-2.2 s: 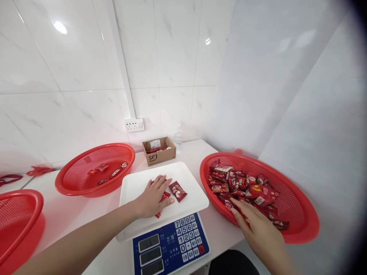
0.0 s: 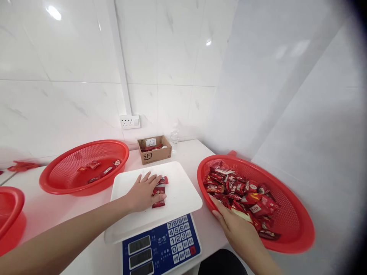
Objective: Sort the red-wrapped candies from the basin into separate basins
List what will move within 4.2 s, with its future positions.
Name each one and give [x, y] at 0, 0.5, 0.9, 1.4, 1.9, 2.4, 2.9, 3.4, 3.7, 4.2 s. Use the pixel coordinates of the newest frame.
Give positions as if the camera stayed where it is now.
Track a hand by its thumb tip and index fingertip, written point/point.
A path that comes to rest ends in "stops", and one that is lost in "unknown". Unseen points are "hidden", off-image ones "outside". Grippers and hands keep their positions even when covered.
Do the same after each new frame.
red candy packet with white circle: hidden hidden hidden hidden [217, 176] [182, 173] [168, 190] [170, 198] stops
left hand: [165, 195]/[161, 176] [208, 192]/[207, 181] [221, 197]/[222, 189] [219, 188]/[218, 182] [223, 182]/[219, 179] [181, 167]/[180, 162] [164, 183]/[168, 175] [174, 192]/[173, 171] [173, 192]/[168, 175] [153, 172]/[153, 160]
right hand: [216, 209]/[210, 196] [216, 208]/[213, 201] stops

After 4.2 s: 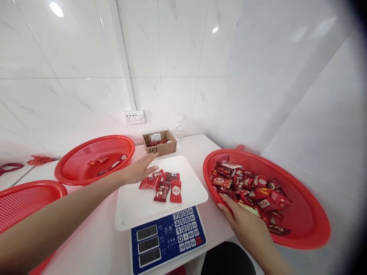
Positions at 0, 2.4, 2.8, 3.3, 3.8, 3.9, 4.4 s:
red plastic basin: [23, 210] [67, 188] [69, 182] stops
flat red candy packet: [149, 183] [149, 183] [149, 184] [134, 176] [97, 188] stops
small red candy packet: [159, 174] [159, 174] [159, 174] [159, 174] [159, 174] [158, 173] [127, 164]
left hand: [159, 166]/[158, 154] [99, 199]/[107, 184] [144, 191]/[151, 180] [134, 178]/[137, 173] [149, 175]/[155, 168] [157, 176]/[163, 169] [127, 166]/[131, 162]
right hand: [223, 203]/[221, 196] [222, 204]/[221, 196] [223, 203]/[221, 195] [221, 200]/[220, 193] [219, 195]/[217, 190] [218, 195]/[216, 188] [218, 196]/[216, 186]

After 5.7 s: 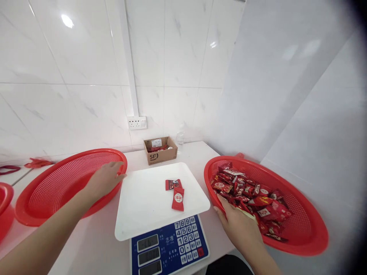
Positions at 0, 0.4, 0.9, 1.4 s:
dark red candy packet: [121, 184] [90, 176] stops
red and black candy packet: [173, 184] [176, 185] [178, 195] [171, 186]
red candy packet with white circle: [178, 199] [178, 199] [183, 205] [168, 197]
left hand: [127, 172]/[125, 165] [171, 189]/[180, 181] [186, 198]/[184, 192] [166, 192]/[172, 191]

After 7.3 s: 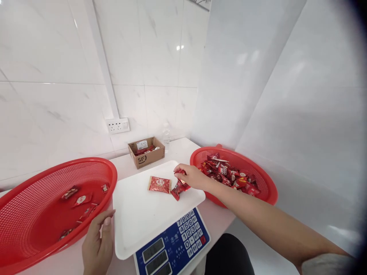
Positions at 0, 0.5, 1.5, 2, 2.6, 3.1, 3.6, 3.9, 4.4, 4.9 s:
red and black candy packet: [177, 192] [163, 203] stops
red candy packet with yellow label: [182, 182] [176, 179] [168, 183] [168, 183] [168, 183] [168, 183] [168, 183] [168, 183] [168, 183] [171, 192]
red candy packet with white circle: hidden hidden hidden hidden hidden [176, 175] [138, 218] [138, 217] hidden hidden
left hand: [107, 221]/[109, 214] [106, 222]/[110, 214] [106, 221]/[109, 214] [105, 220]/[109, 213] [107, 220]/[109, 214] [105, 220]/[108, 214] [102, 222]/[106, 215] [133, 224]/[136, 223] [157, 193]/[160, 188] [178, 205]/[176, 190]
right hand: [178, 172]/[176, 171] [169, 173]/[166, 166] [194, 160]/[189, 155] [204, 188]/[194, 178] [197, 175]/[197, 173] [177, 177]/[169, 175] [194, 187]/[189, 178] [220, 201]/[215, 191] [218, 198]/[213, 189] [219, 198]/[214, 189]

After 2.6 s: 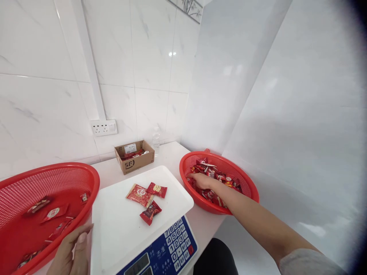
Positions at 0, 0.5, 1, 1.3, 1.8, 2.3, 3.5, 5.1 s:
gold-edged red candy packet: [140, 195] [140, 195] [140, 195] [140, 195] [140, 195] [143, 188] [155, 196] [154, 197]
red candy packet with yellow label: [157, 189] [157, 189] [157, 189] [157, 189] [157, 189] [160, 199] [148, 221] [150, 216]
red candy packet with white circle: hidden [165, 181] [122, 231] [122, 230] hidden hidden hidden [136, 203]
left hand: [85, 236]/[89, 228] [82, 237]/[87, 228] [78, 240]/[84, 230] [115, 240]/[119, 238] [145, 201]/[148, 195] [167, 214]/[166, 197] [160, 211]/[157, 192] unknown
right hand: [187, 180]/[187, 178] [167, 184]/[159, 181] [184, 193]/[178, 184] [208, 207]/[204, 196] [207, 204]/[203, 194] [208, 204]/[203, 195] [208, 205]/[203, 196] [208, 206]/[204, 198]

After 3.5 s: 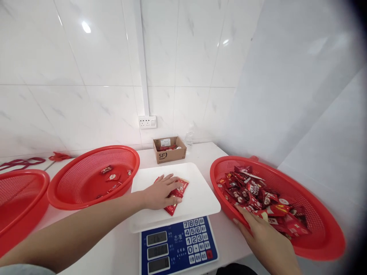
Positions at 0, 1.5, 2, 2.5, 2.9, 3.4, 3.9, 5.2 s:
red plastic basin: [14, 206] [14, 206] [14, 206] [115, 160] [119, 159] stops
red plastic basin: [95, 176] hidden [30, 211] stops
red and black candy packet: [174, 199] [174, 199] [174, 199] [174, 199] [174, 199] [161, 192] [151, 197] [119, 161]
red candy packet with white circle: hidden [161, 183] [161, 183] [161, 183] [161, 183] [161, 183] [161, 183] [150, 167]

